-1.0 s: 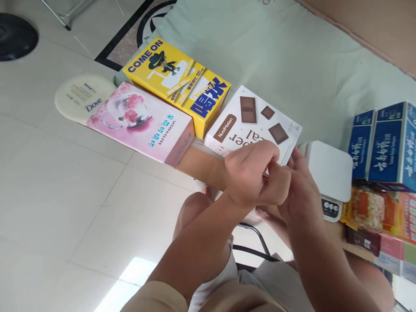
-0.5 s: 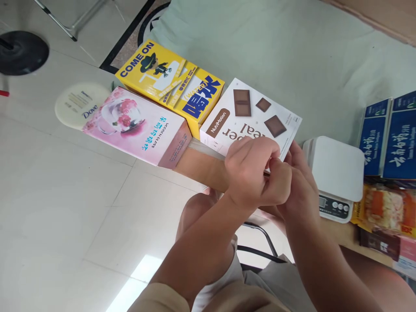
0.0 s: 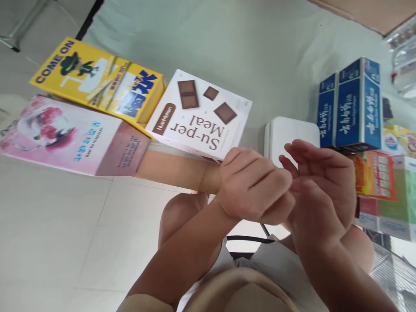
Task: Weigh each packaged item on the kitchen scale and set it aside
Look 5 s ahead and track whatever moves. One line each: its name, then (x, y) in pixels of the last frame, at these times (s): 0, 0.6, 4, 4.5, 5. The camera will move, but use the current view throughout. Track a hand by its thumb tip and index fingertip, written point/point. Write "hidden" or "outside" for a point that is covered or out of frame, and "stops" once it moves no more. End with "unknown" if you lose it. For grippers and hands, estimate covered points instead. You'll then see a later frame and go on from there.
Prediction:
yellow puff snack box: hidden outside (311, 144) (322, 142) (375, 137)
left hand: (275, 179)/(284, 193) (411, 231)/outside (300, 152)/(272, 133) (319, 157)/(303, 140) (297, 252)/(249, 220)
right hand: (292, 177)/(309, 155) outside (321, 170)/(336, 141) (325, 173)/(335, 146) (397, 209)/outside

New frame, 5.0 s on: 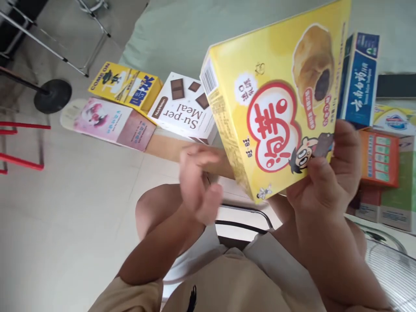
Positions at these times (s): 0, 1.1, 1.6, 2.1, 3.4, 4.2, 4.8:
yellow puff snack box: (280, 104) (176, 154) (172, 141) stops
silver and black R&O toothpaste box: hidden hidden hidden hidden outside (354, 134) (280, 124)
left hand: (196, 175)/(190, 169) (173, 186)/(165, 198) (170, 178)/(173, 186) (177, 196)/(171, 210) outside (336, 185)/(329, 159) (267, 146)/(261, 133)
right hand: (301, 163)/(339, 129) (195, 153)/(206, 155) (195, 174)/(201, 152) (204, 176)/(209, 154) outside (285, 182)/(332, 154) (266, 164)/(295, 137)

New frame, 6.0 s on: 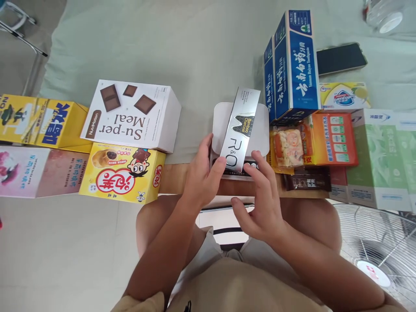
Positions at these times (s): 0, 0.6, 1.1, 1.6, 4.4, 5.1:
silver and black R&O toothpaste box: (239, 132) (240, 130) (212, 134) (188, 155) (179, 149) (179, 149)
light green toothpaste box: (376, 159) (376, 159) (376, 159) hidden outside (249, 124)
left hand: (223, 155)/(215, 134) (235, 177)/(238, 142) (196, 187)/(204, 168) (138, 218)/(154, 189) unknown
right hand: (235, 194)/(242, 165) (236, 181)/(236, 153) (209, 187)/(199, 174) (183, 204)/(174, 190) outside (240, 173)/(241, 146)

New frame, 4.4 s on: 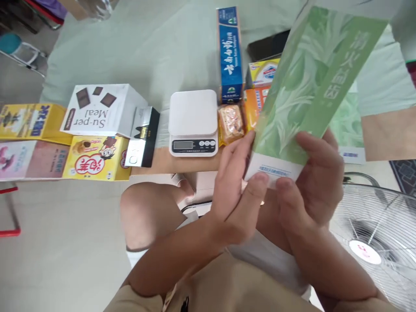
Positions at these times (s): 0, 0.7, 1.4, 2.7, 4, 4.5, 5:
light green toothpaste box: (306, 95) (189, 107) (185, 109) (130, 131) stops
light green toothpaste box: (349, 126) (349, 126) (349, 126) (349, 126) (349, 126) (357, 122) (263, 4)
white kitchen scale: (193, 122) (193, 122) (193, 122) (193, 122) (202, 114) (212, 111) (210, 114)
right hand: (277, 176)/(289, 133) (183, 148)/(177, 123) (181, 148)/(172, 131) (138, 176)/(121, 152) unknown

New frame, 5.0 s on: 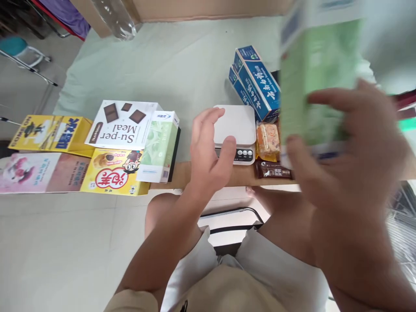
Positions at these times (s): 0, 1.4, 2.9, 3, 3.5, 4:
light green toothpaste box: (158, 146) (158, 146) (156, 146) (168, 139) stops
light green toothpaste box: (318, 78) (230, 124) (185, 155) (184, 154) stops
left hand: (232, 137)/(230, 117) (224, 150)/(226, 134) (144, 144)/(149, 146) (143, 144)/(148, 145) (198, 145)/(209, 157) (335, 189)/(319, 165)
right hand: (284, 144)/(299, 108) (219, 158)/(224, 138) (184, 186)/(177, 169) (185, 186)/(177, 170) (222, 174)/(218, 161) (340, 148)/(333, 135)

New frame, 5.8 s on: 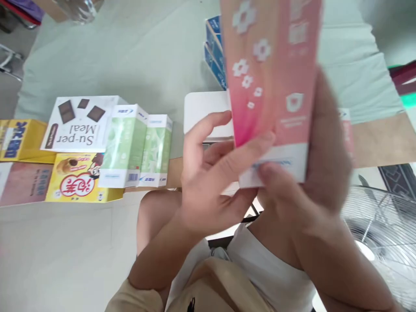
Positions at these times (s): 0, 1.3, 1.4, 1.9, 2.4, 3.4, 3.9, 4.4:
light green toothpaste box: (124, 146) (124, 146) (124, 146) (124, 146) (124, 146) (125, 148) (125, 149) (75, 147)
pink toothpaste box: (273, 87) (196, 113) (197, 113) (196, 112) (152, 122) (137, 149) (138, 151) (105, 144)
left hand: (241, 172)/(244, 143) (195, 150)/(194, 128) (195, 149)/(197, 129) (195, 146)/(198, 127) (174, 165)/(172, 139) (113, 164)/(122, 154) (112, 163)/(118, 156) (171, 189)/(169, 190)
right hand: (265, 145)/(275, 49) (200, 147)/(198, 118) (199, 147)/(197, 125) (196, 158)/(193, 124) (155, 183)/(148, 146) (145, 191)/(140, 168) (150, 189)/(140, 170) (193, 180)/(181, 153)

